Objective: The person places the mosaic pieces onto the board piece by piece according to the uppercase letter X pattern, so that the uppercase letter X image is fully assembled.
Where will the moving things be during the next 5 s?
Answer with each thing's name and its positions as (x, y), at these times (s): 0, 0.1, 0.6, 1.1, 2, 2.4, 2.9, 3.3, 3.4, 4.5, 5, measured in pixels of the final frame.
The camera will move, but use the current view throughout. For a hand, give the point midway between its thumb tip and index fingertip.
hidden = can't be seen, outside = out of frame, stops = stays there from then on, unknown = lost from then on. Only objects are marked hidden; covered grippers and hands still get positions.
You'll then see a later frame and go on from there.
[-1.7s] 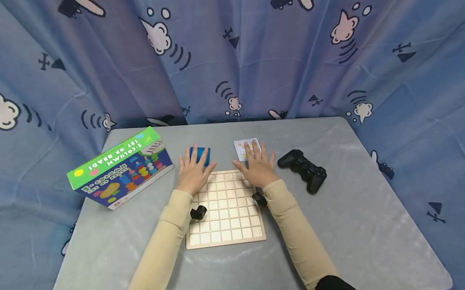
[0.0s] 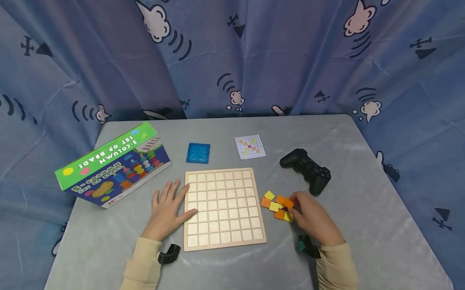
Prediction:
orange square tile: (288, 204) (281, 202) (233, 189) (210, 185) (204, 186) stops
right hand: (296, 205) (289, 202) (245, 193) (220, 187) unknown

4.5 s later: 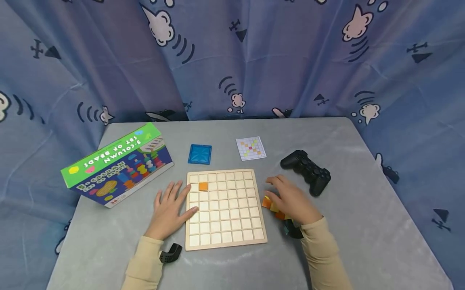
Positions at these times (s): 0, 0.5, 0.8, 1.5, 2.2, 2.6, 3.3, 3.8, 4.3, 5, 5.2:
orange square tile: (281, 201) (281, 201) (281, 201) (281, 200) (280, 200) (280, 196) (263, 183) (244, 183) (240, 184) stops
right hand: (273, 187) (290, 197) (294, 203) (291, 201) (289, 200) (289, 198) (273, 183) (253, 182) (249, 182) stops

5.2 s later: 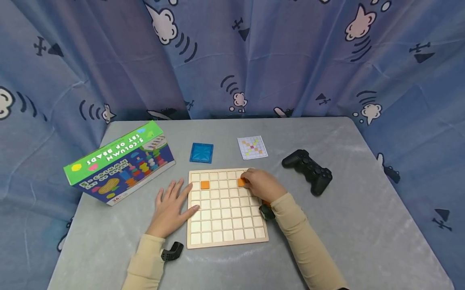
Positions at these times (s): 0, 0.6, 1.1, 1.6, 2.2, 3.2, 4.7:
yellow square tile: (290, 216) (290, 216) (290, 216) (290, 216) (290, 216) (291, 211) (218, 193)
right hand: (250, 181) (250, 182) (281, 189) (300, 212) (298, 217) (301, 215) (227, 193)

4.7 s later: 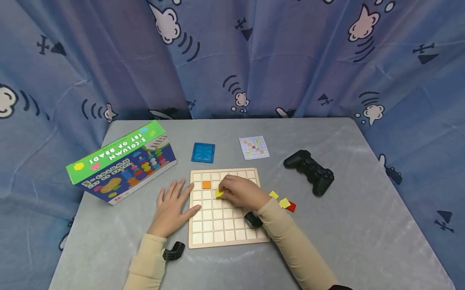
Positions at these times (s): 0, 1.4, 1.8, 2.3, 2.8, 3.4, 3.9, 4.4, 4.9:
right hand: (228, 193) (224, 196) (224, 195) (265, 192) (294, 213) (292, 215) (291, 214) (293, 217) (290, 214)

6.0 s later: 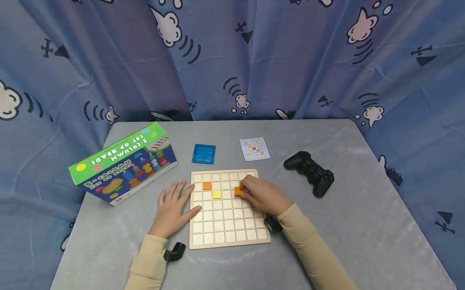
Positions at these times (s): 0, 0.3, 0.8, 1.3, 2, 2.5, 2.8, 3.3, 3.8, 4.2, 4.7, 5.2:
red square tile: (293, 207) (293, 207) (293, 207) (293, 207) (292, 208) (291, 208) (291, 209) (290, 209) (291, 208) (296, 209) (277, 200) (238, 201)
right hand: (249, 192) (246, 192) (244, 194) (244, 195) (247, 194) (289, 205) (298, 212) (299, 212) (301, 212) (307, 215) (287, 206) (248, 204)

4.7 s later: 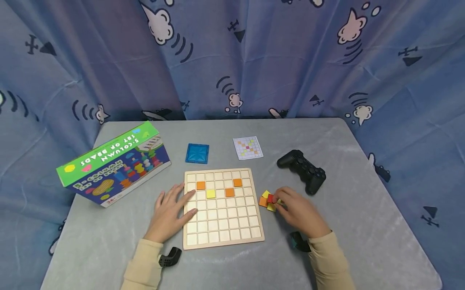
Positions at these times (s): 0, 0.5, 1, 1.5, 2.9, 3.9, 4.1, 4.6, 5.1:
red square tile: (271, 199) (232, 200) (224, 201) stops
right hand: (281, 204) (243, 203) (233, 203) (229, 205) (240, 200) (284, 205) stops

